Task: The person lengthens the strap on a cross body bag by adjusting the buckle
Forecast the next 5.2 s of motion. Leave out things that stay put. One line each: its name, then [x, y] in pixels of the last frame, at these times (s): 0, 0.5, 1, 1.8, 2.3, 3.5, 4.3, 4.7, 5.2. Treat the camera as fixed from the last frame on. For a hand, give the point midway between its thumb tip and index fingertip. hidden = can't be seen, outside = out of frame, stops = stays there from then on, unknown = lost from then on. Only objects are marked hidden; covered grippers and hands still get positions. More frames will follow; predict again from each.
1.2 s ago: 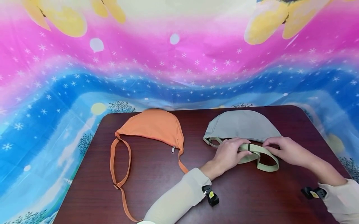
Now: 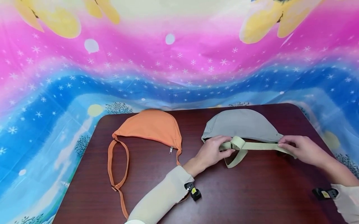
left hand: [235, 145] [223, 141] [213, 140] [210, 140] [220, 142] [230, 140] [228, 141] [223, 140] [223, 140]
right hand: [283, 147] [297, 147] [304, 148] [302, 151] [290, 146] [236, 140] [232, 139] stops

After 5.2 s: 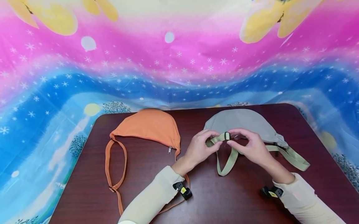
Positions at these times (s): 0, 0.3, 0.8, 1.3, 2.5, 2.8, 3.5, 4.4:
right hand: [230, 138] [228, 138] [226, 142] [228, 138] [226, 139] [226, 138] [223, 140] [222, 139]

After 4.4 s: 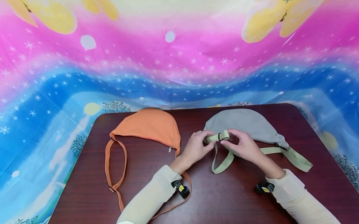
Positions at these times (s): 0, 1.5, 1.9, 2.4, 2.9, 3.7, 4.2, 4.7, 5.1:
left hand: [217, 139] [217, 138] [217, 138] [217, 139] [217, 140] [215, 141] [212, 143] [211, 143] [213, 147]
right hand: [223, 140] [220, 140] [220, 142] [222, 144] [222, 141] [241, 148] [260, 152] [260, 152] [259, 157]

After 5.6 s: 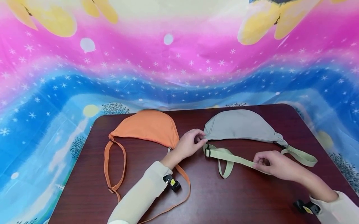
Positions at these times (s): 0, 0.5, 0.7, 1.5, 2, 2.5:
left hand: [208, 139] [206, 137] [207, 138] [206, 137] [203, 130] [200, 128]
right hand: [257, 168] [254, 170] [247, 170] [232, 174] [245, 203] [261, 216]

